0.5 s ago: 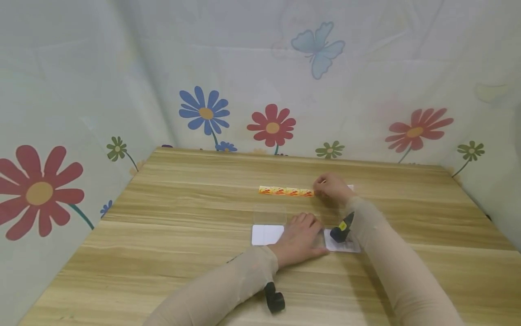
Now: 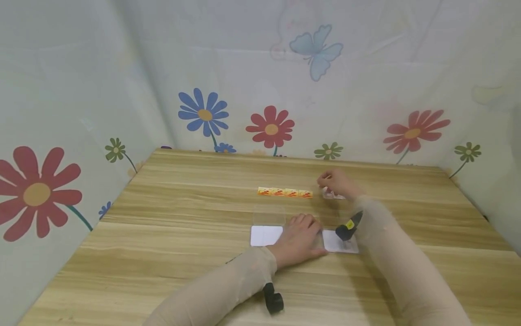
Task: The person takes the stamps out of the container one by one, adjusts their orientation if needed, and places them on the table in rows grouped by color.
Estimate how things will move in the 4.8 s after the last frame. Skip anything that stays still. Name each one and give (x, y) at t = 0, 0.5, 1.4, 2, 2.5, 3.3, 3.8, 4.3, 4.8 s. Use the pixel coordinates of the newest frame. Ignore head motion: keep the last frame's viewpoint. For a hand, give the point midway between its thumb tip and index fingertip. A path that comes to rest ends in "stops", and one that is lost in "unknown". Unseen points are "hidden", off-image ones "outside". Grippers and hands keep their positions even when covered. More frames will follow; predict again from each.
right hand: (312, 181) (322, 175) (338, 182) (343, 192) (347, 203) (349, 220) (344, 226) (340, 229) (340, 231)

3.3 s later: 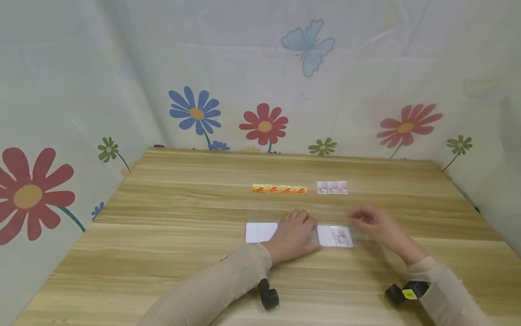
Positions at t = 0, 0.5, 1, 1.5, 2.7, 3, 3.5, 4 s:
right hand: (342, 217) (338, 223) (335, 226) (334, 228) (334, 229) (334, 227) (336, 225) (338, 224)

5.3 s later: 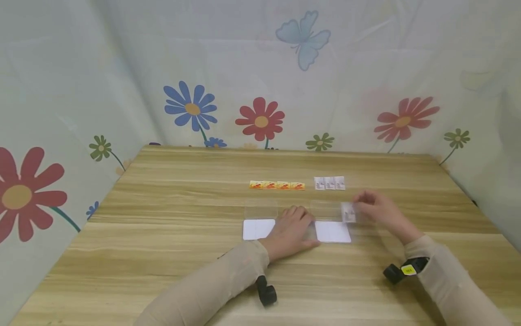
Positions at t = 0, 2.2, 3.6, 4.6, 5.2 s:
pale purple stamp: (348, 213) (358, 177) (352, 182) stops
right hand: (345, 202) (353, 169) (349, 176) (347, 178) (350, 174)

